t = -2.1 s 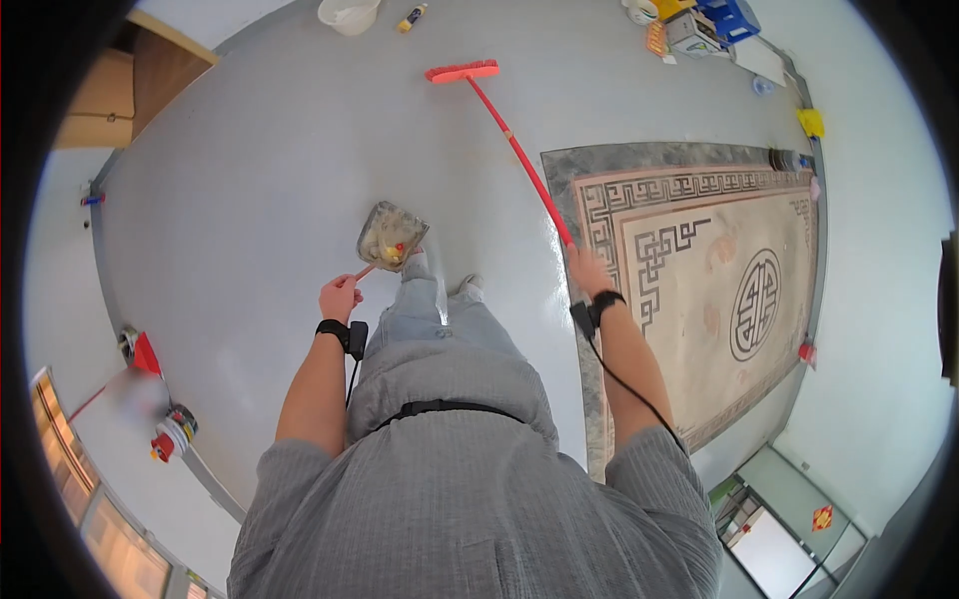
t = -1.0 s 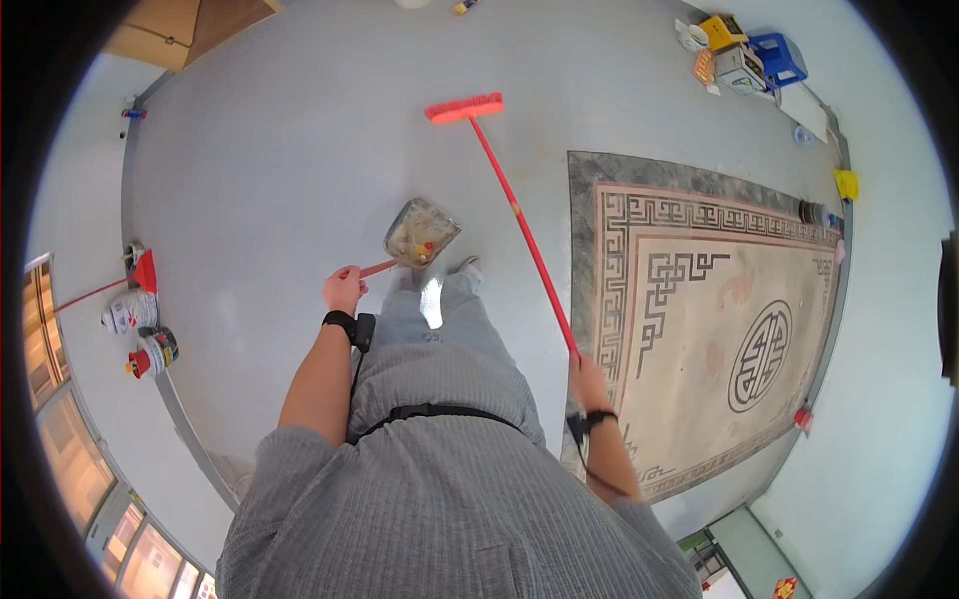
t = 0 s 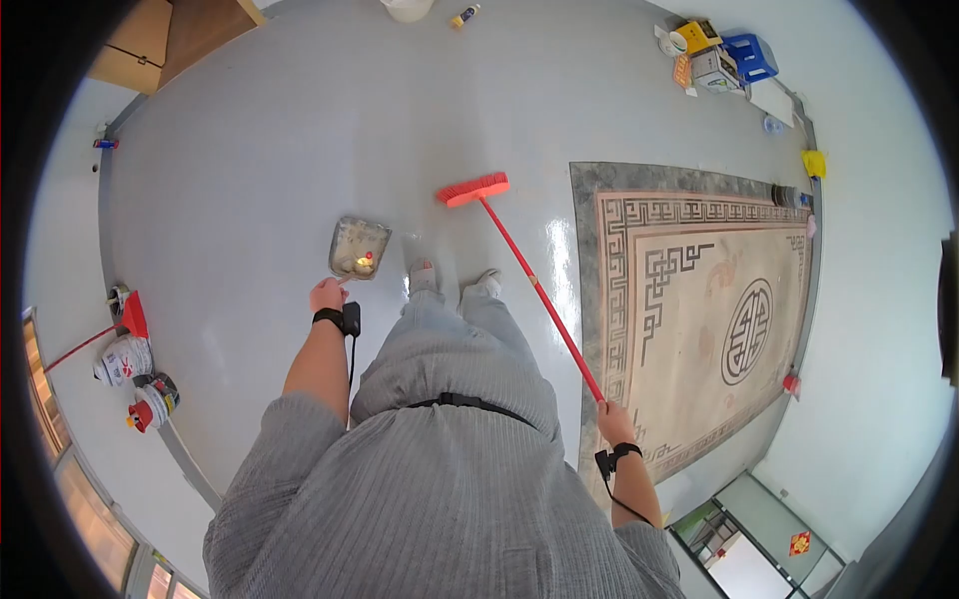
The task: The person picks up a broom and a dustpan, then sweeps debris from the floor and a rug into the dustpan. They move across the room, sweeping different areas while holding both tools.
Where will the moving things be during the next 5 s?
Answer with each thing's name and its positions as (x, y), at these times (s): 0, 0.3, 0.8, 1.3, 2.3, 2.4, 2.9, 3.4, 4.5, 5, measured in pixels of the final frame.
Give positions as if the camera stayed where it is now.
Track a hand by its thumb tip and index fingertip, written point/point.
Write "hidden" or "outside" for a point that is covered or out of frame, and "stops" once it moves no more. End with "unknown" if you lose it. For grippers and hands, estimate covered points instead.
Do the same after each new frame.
red broom: (530, 276) (499, 242) (499, 211) (617, 246) (608, 265) (594, 274) (560, 260) (546, 264) (548, 251) (494, 229)
gray dustpan with red handle: (358, 249) (347, 234) (343, 260) (388, 242) (505, 195) (498, 197) (469, 194) (450, 195) (494, 162) (493, 152)
left hand: (332, 279)/(337, 280) (309, 291)/(318, 295) (304, 331)/(311, 333) (345, 305)/(350, 308) (426, 208)/(425, 210) (428, 203)/(427, 206) (411, 204)/(416, 202) (384, 205)/(389, 202) (456, 164)/(457, 161) (482, 169)/(480, 164)
right hand: (604, 401)/(605, 409) (601, 368)/(607, 376) (627, 271)/(635, 277) (718, 309)/(720, 315) (623, 377)/(616, 392) (602, 392)/(594, 407) (561, 406)/(549, 426) (555, 389)/(549, 405) (507, 378)/(494, 395) (476, 397)/(462, 417)

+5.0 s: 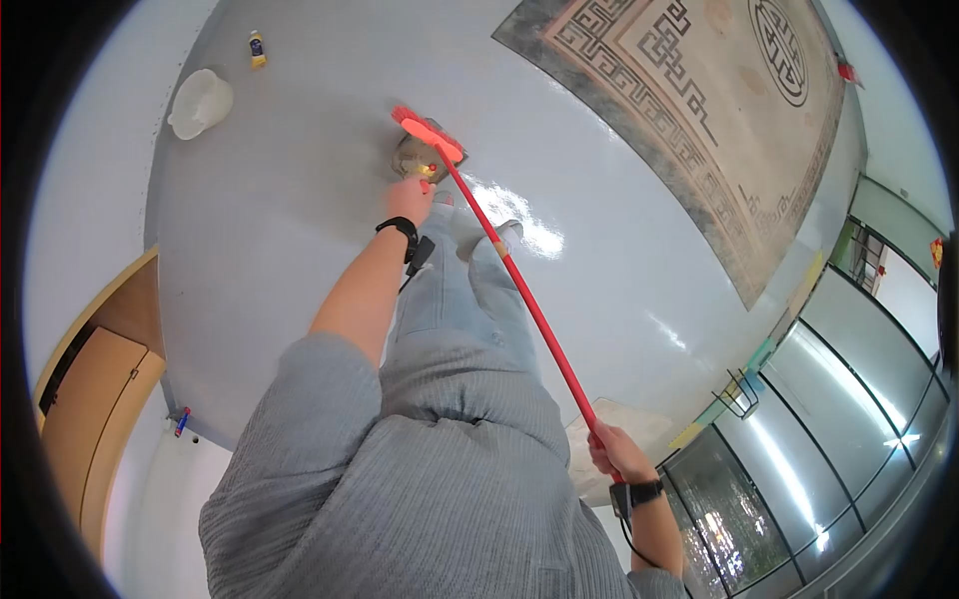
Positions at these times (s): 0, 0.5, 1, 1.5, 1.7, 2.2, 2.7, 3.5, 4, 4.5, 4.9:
red broom: (501, 249) (535, 211) (489, 269) (516, 211) (502, 234) (467, 293) (467, 291) (462, 264) (443, 289) stops
gray dustpan with red handle: (421, 159) (418, 167) (399, 189) (389, 191) (387, 192) (379, 201) (365, 219) (354, 230) (355, 235) (347, 244) (346, 248)
left hand: (432, 187)/(424, 181) (410, 204)/(406, 203) (393, 226)/(388, 219) (378, 230)/(374, 224) (373, 235)/(370, 228) (365, 240)/(363, 234) (353, 260)/(352, 255) (347, 271)/(346, 264) (347, 280)/(345, 273) (344, 285)/(341, 279) (349, 294)/(345, 288)
right hand: (599, 424)/(597, 448) (598, 395)/(593, 417) (592, 433)/(592, 455) (588, 382)/(587, 404) (573, 390)/(574, 413) (599, 454)/(599, 475) (575, 434)/(578, 457) (572, 413)/(576, 436) (606, 434)/(611, 456) (581, 409)/(589, 431) (619, 423)/(628, 444)

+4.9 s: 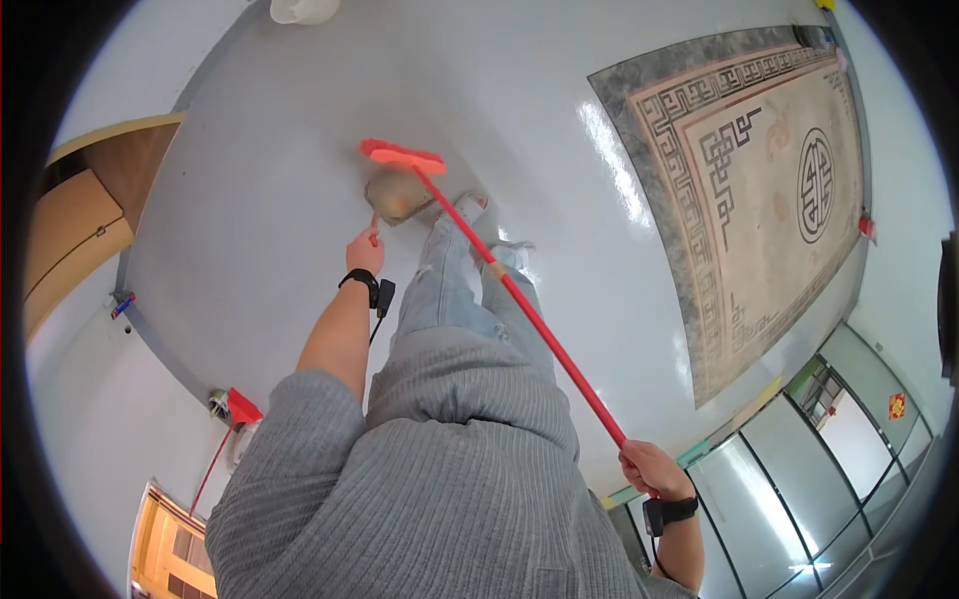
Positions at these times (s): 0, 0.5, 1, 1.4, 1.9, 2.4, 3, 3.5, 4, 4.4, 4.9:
red broom: (498, 270) (501, 269) (531, 264) (650, 244) (708, 329) (778, 216) (771, 36) (795, 58) (832, 171) (823, 162) (834, 174)
gray dustpan with red handle: (397, 193) (399, 190) (406, 190) (448, 162) (515, 109) (523, 90) (559, 23) outside outside outside (736, 8)
left hand: (379, 239)/(376, 231) (381, 238)/(377, 229) (384, 226)/(381, 220) (412, 190)/(411, 186) (440, 138)/(442, 132) (469, 81)/(468, 88) (499, 17)/(499, 22) outside outside outside outside
right hand: (625, 444)/(629, 465) (599, 431)/(601, 453) (620, 450)/(617, 469) (614, 407)/(605, 421) (667, 383)/(661, 400) (741, 269)/(741, 285) (789, 171)/(783, 176) (807, 145)/(799, 141) (824, 177)/(822, 181) (826, 161)/(825, 159) (837, 178)/(834, 170)

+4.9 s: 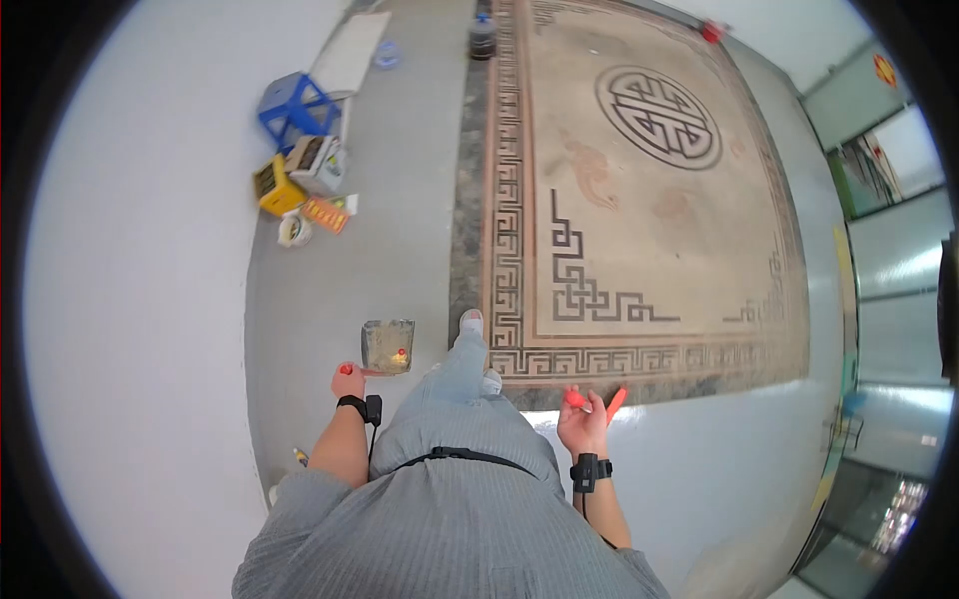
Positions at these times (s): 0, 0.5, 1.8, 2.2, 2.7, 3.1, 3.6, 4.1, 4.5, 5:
red broom: (584, 401) (634, 336) (724, 165) (742, 137) (767, 158) (771, 196) (767, 127) (785, 131) (811, 160) (796, 199)
gray dustpan with red handle: (387, 346) (479, 234) (519, 192) (573, 171) (640, 130) (651, 121) (614, 130) (641, 129) (674, 129) (685, 125)
left hand: (354, 365)/(353, 366) (431, 241)/(430, 243) (487, 177)/(485, 182) (532, 149)/(530, 152) (605, 120)/(603, 121) (610, 109)/(608, 110) (590, 115)/(587, 115) (617, 113)/(617, 118) (646, 110)/(644, 111) (656, 104)/(653, 105)
right hand: (593, 393)/(583, 391) (639, 331)/(635, 331) (727, 160)/(725, 162) (765, 175)/(765, 180) (793, 187)/(786, 183) (767, 192)/(767, 193) (765, 127)/(765, 131) (821, 167)/(818, 165) (836, 190)/(831, 185) (788, 192)/(787, 194)

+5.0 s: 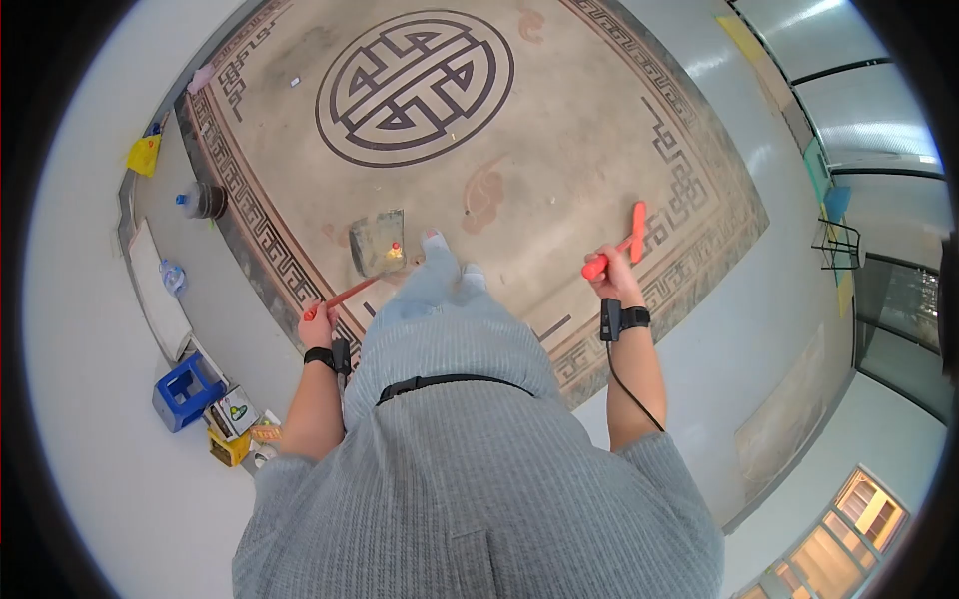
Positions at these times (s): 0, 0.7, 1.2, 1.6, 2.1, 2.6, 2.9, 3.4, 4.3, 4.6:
red broom: (619, 250) (385, 141) (383, 104) (601, 134) (723, 265) (694, 325) (719, 319) (740, 288) (728, 328) (744, 335)
gray dustpan with red handle: (379, 244) (350, 276) (339, 230) (369, 185) (427, 156) (605, 135) (686, 161) (720, 191) (735, 171) (753, 174)
left hand: (320, 303)/(321, 300) (314, 312)/(313, 310) (311, 266)/(314, 266) (319, 229)/(317, 226) (398, 141)/(393, 147) (571, 105)/(572, 105) (652, 123)/(651, 122) (710, 157)/(709, 154) (730, 145)/(727, 146) (746, 148)/(744, 149)
right hand: (597, 247)/(597, 251) (396, 155)/(403, 163) (530, 109)/(504, 121) (664, 174)/(642, 172) (702, 251)/(696, 250) (679, 302)/(674, 300) (717, 316)/(713, 317) (734, 308)/(734, 303) (734, 329)/(733, 327) (749, 339)/(749, 338)

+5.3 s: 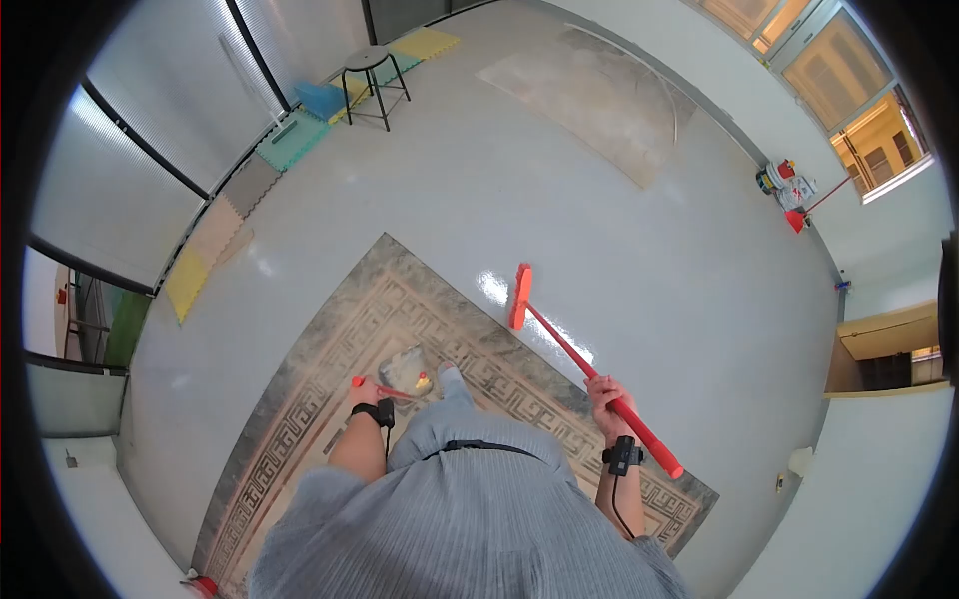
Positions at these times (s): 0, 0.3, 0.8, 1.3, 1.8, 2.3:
red broom: (563, 343) (553, 321) (582, 304) (501, 179) (466, 109) (496, 130)
gray dustpan with red handle: (405, 374) (398, 306) (367, 304) (308, 323) (339, 238) (367, 172)
left hand: (370, 377)/(374, 382) (367, 338)/(367, 339) (348, 328)/(351, 336) (310, 312)/(314, 319) (308, 267)/(310, 268) (331, 172)/(334, 179)
right hand: (613, 379)/(587, 378) (612, 345)/(608, 345) (595, 265)/(595, 266) (498, 187)/(502, 189) (498, 114)/(490, 117) (531, 148)/(520, 147)

